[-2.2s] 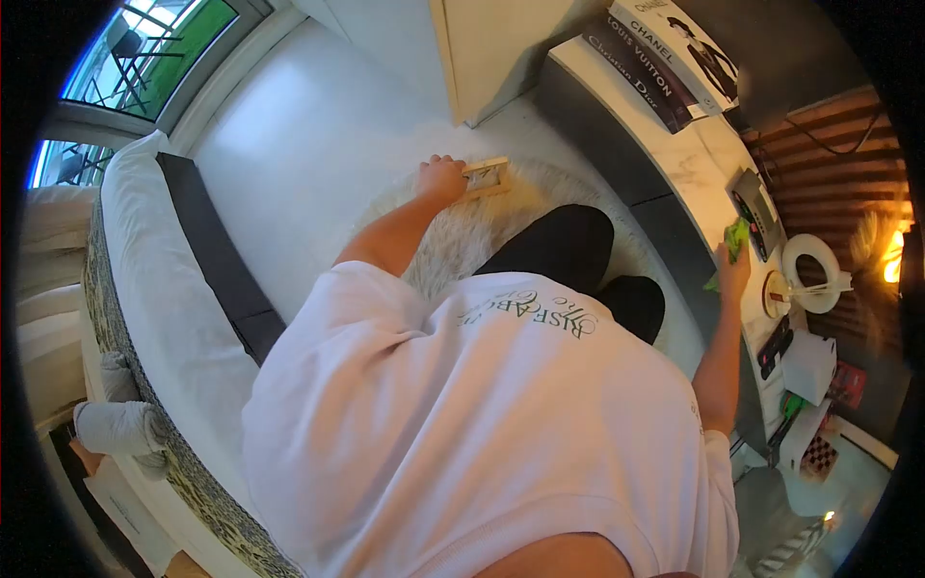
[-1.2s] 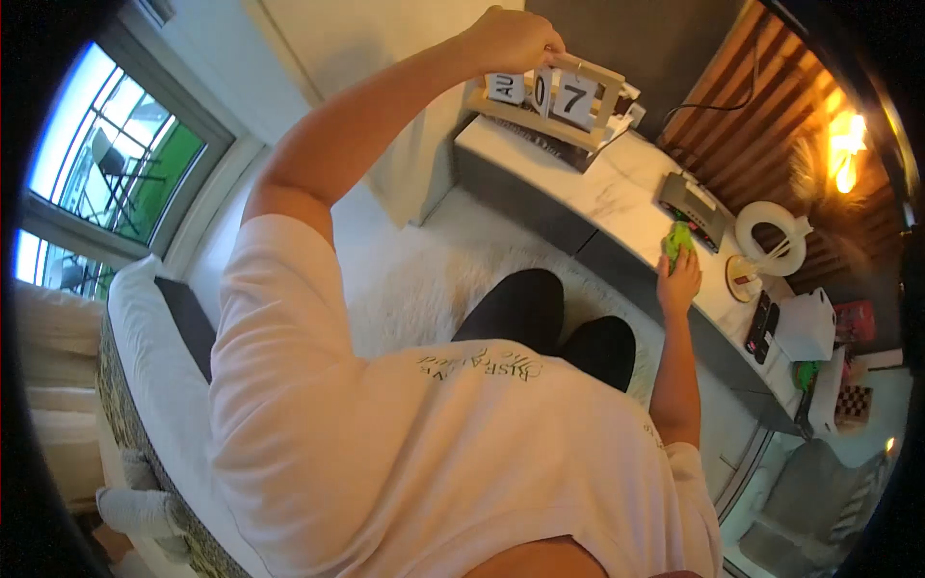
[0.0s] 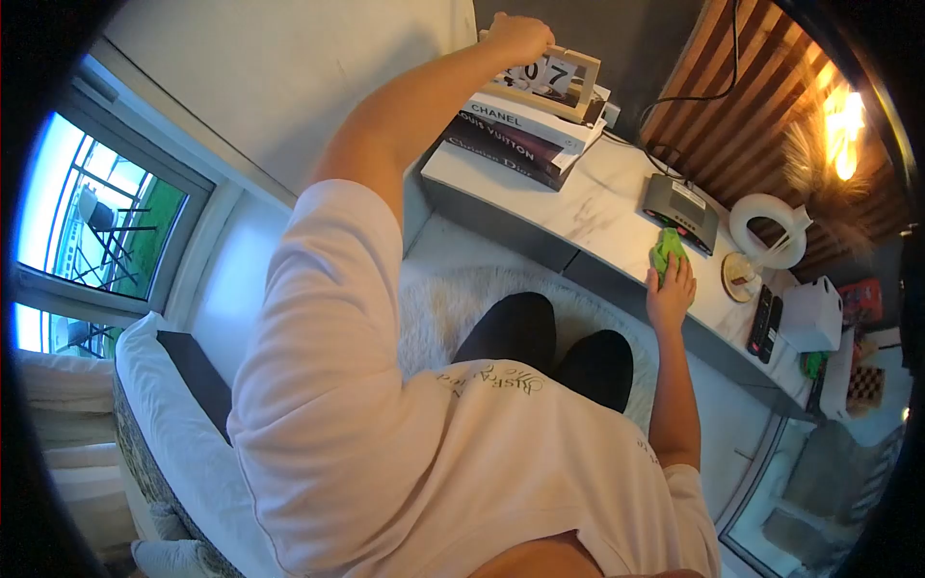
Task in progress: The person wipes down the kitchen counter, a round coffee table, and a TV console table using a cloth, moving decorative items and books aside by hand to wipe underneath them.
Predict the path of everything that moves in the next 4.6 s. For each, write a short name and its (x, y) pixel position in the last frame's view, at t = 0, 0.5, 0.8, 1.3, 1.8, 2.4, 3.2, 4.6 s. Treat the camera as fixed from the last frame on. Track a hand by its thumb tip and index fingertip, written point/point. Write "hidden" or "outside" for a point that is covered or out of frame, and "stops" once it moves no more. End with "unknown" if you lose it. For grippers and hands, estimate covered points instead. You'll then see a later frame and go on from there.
green cleaning cloth: (668, 250) hidden hidden hidden (661, 249) (627, 241) (575, 231) (569, 255)
left hand: (539, 48)/(547, 46) (492, 76)/(488, 75) (499, 75)/(492, 71) unknown

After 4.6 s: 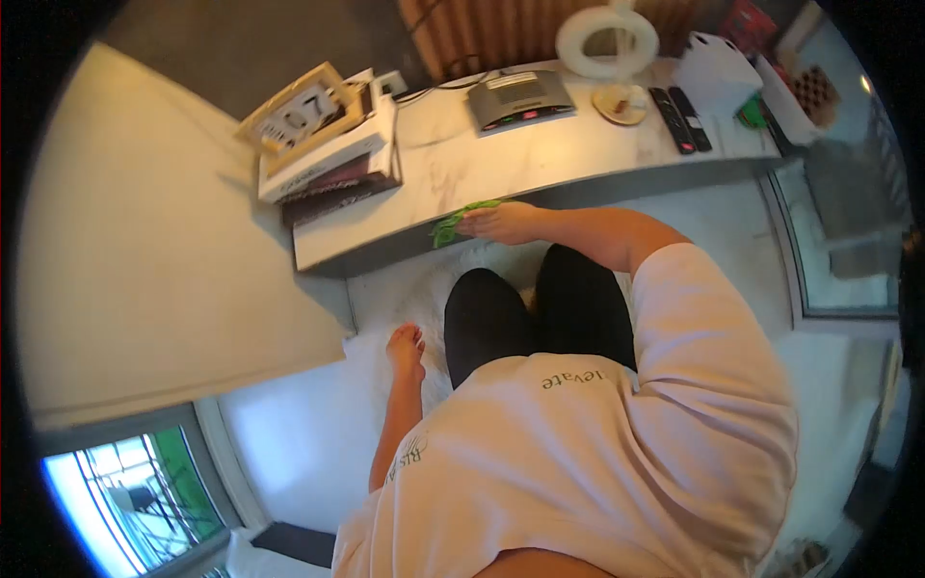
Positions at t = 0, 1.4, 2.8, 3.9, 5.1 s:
green cleaning cloth: (457, 224) (688, 174) (762, 142) (538, 232) (603, 175)
left hand: (409, 325)/(411, 323) (436, 295)/(437, 294) (419, 284)/(423, 284) (391, 320)/(392, 318) (415, 314)/(416, 312)
right hand: (494, 234)/(467, 229) (680, 167)/(693, 170) (760, 145)/(769, 144) (553, 217)/(540, 214) (602, 152)/(599, 156)

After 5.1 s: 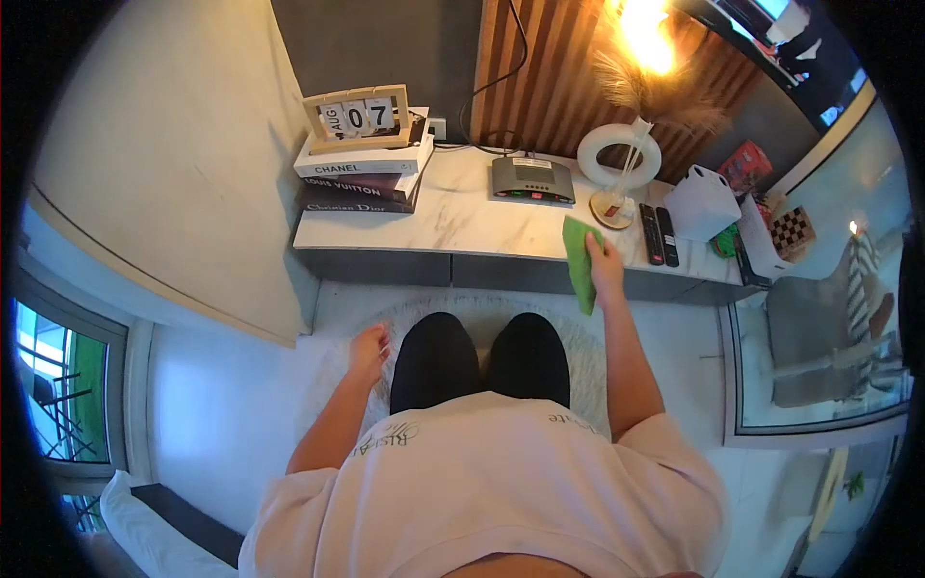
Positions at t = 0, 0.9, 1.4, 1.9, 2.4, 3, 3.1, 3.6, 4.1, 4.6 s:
green cleaning cloth: (580, 257) (556, 152) (576, 125) (546, 154) (561, 154) (558, 163) (571, 152) (555, 165) (659, 167) (658, 204)
left hand: (382, 326)/(383, 326) (353, 335)/(355, 334) (350, 334)/(352, 333) (343, 338)/(345, 337) (344, 336)/(346, 335) (343, 336)/(345, 335) (342, 337)/(344, 335) (342, 337)/(344, 335) (361, 318)/(362, 318) (362, 320)/(364, 321)
right hand: (585, 238)/(581, 242) (573, 139)/(581, 136) (591, 119)/(601, 117) (566, 144)/(567, 140) (579, 147)/(585, 143) (572, 151)/(574, 147) (583, 142)/(588, 135) (571, 149)/(567, 148) (672, 145)/(667, 144) (667, 180)/(673, 180)

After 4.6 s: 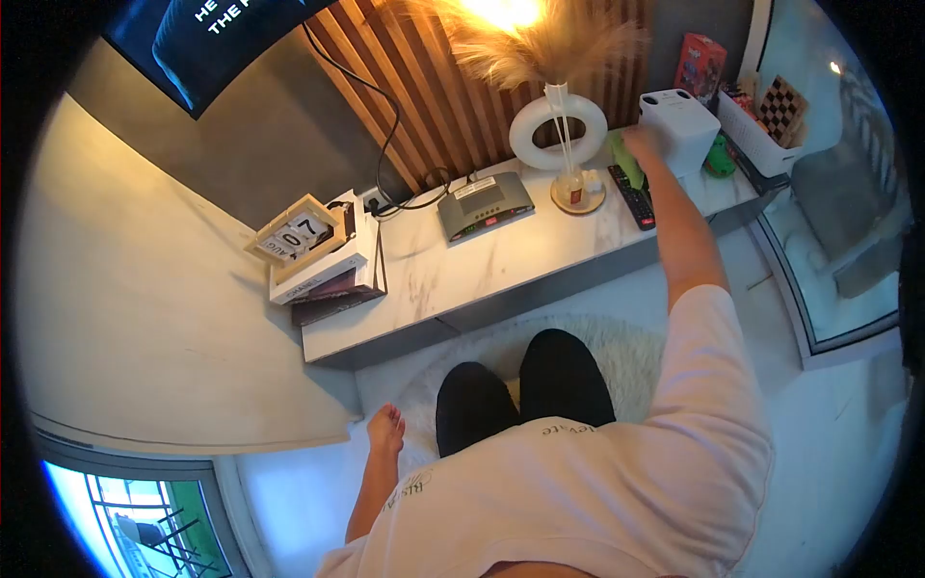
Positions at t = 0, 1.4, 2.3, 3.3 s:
green cleaning cloth: (624, 159) (581, 262) (394, 294) (674, 409)
left hand: (386, 404)/(389, 403) (389, 418)/(391, 416) (376, 416)/(378, 413) (439, 318)/(444, 319)
right hand: (620, 128)/(628, 124) (564, 233)/(568, 229) (398, 315)/(403, 283) (669, 394)/(685, 389)

